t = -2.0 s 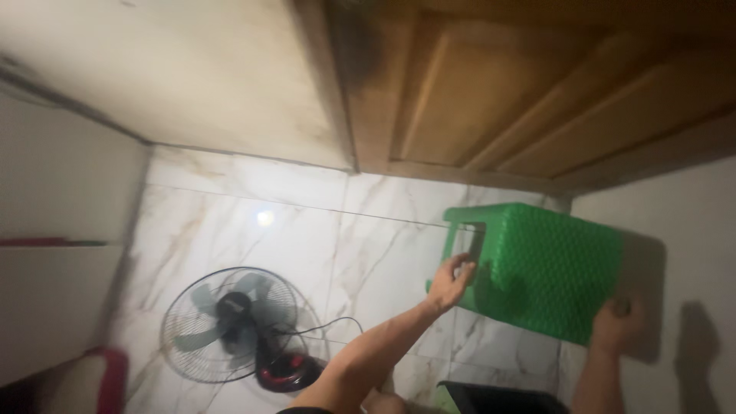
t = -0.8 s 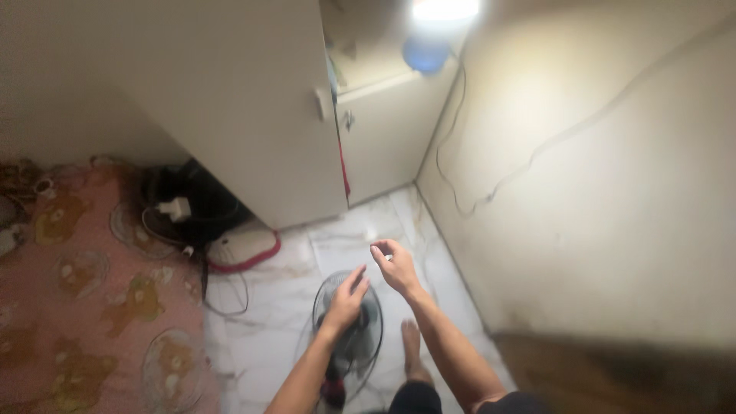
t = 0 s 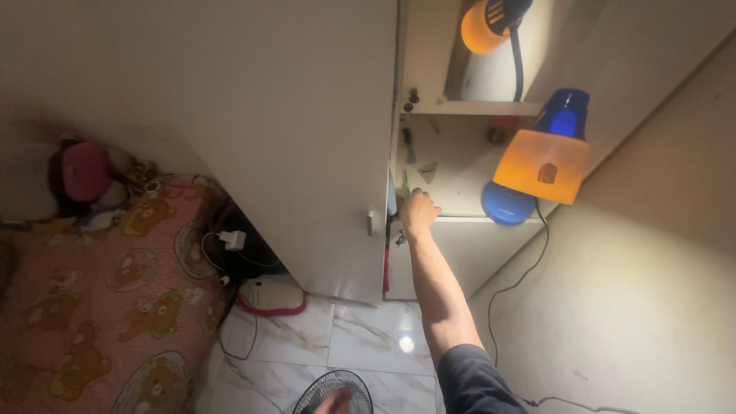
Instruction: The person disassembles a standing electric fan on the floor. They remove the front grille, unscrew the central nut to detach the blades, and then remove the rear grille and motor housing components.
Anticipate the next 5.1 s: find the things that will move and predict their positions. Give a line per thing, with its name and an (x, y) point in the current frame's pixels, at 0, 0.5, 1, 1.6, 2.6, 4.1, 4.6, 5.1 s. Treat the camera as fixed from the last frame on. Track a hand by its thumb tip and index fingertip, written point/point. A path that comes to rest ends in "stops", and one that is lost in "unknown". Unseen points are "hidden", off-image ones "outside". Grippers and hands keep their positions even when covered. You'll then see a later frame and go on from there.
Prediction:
black and red electric fan: (333, 398) (333, 398) (333, 398) (333, 398) outside outside stops
small green-handled screwdriver: (406, 184) (410, 203) outside outside outside hidden outside outside
left hand: (353, 379)/(354, 370) (340, 379)/(345, 375) outside outside outside outside outside outside
right hand: (401, 198)/(413, 196) (410, 216)/(417, 218) outside outside outside outside outside outside

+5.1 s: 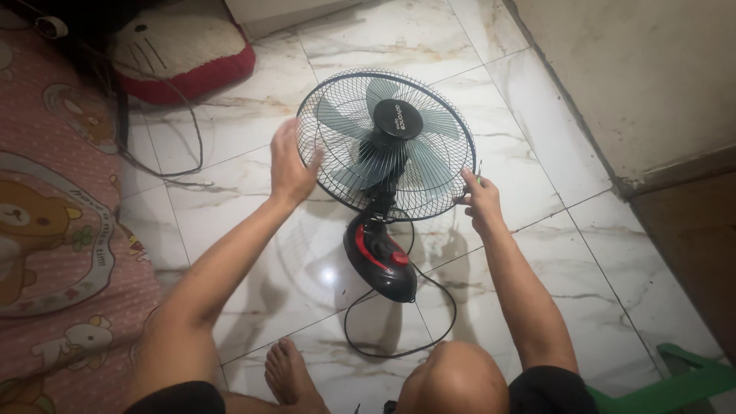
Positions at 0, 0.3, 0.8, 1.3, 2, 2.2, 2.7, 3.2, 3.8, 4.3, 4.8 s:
small green-handled screwdriver: (480, 175) (476, 172) (481, 173) (476, 157) (415, 222) (447, 208) (459, 197) (421, 218) (418, 212) stops
left hand: (328, 157)/(303, 127) (373, 225)/(378, 213) (377, 218)/(381, 211) (374, 215)/(377, 208) (378, 211)/(379, 203) (378, 208)/(380, 204) (377, 210)/(373, 202) (383, 210)/(381, 203) stops
right hand: (465, 171)/(463, 180) (461, 166)/(461, 176) (470, 167)/(474, 175) (477, 170)/(470, 158) (422, 226)/(424, 221) (434, 212)/(449, 217) (455, 204)/(456, 208) (432, 224)/(430, 222) (429, 216)/(427, 214) (429, 215)/(426, 214) (431, 205)/(431, 224)

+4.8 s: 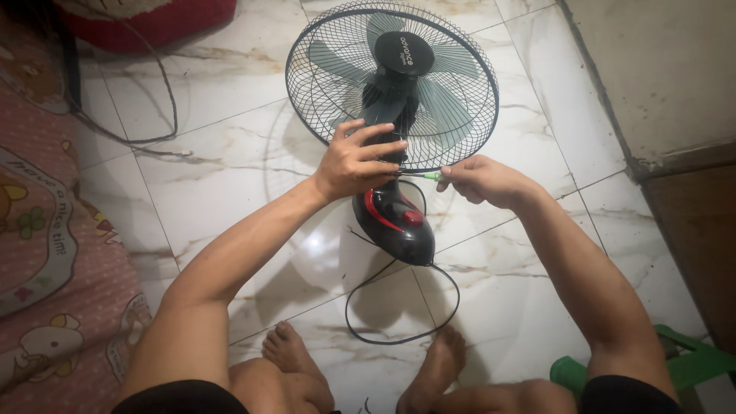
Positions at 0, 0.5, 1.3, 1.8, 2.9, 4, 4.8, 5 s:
right hand: (443, 171)/(442, 192) (441, 182)/(436, 184) (437, 172)/(438, 186) (433, 184)/(440, 175) (435, 182)/(445, 175) (435, 182)/(440, 176) (446, 167)/(438, 186) (443, 169)/(441, 195)

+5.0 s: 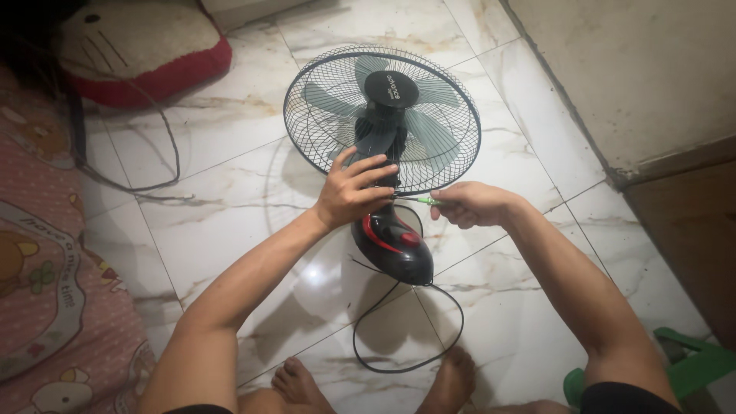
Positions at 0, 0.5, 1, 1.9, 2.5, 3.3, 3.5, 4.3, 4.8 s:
right hand: (435, 191)/(435, 215) (428, 208)/(433, 204) (431, 201)/(431, 210) (430, 205)/(433, 200) (432, 196)/(429, 207) (427, 202)/(436, 199) stops

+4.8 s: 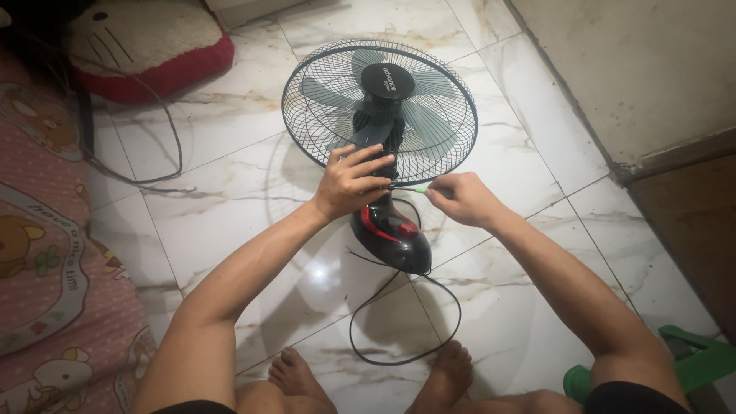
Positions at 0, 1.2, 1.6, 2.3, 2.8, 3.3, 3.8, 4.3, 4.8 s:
small green-handled screwdriver: (420, 190) (422, 192) (423, 192) (422, 193) (425, 193) (452, 194) (441, 227) (432, 229) (432, 229)
right hand: (428, 196)/(431, 193) (426, 200)/(431, 188) (425, 198)/(430, 189) (424, 201)/(430, 193) (432, 198)/(435, 187) (451, 206)/(455, 198) (439, 239)/(445, 227) (461, 187)/(464, 187) (440, 149)/(460, 132)

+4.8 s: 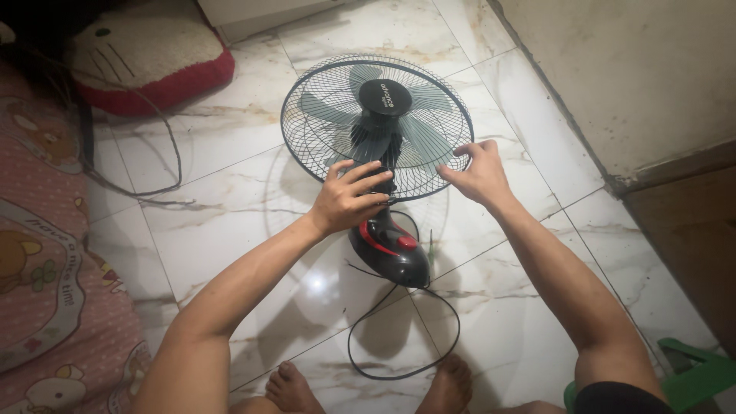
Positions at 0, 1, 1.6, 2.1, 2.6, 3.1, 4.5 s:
small green-handled screwdriver: (431, 248) (431, 248) (431, 248) (431, 248) (431, 248) (433, 244) (417, 202)
right hand: (439, 170)/(458, 154) (442, 165)/(461, 155) (443, 165)/(462, 155) (443, 163)/(456, 143) (470, 177)/(473, 176) (430, 247)/(439, 246) (427, 201)/(425, 199)

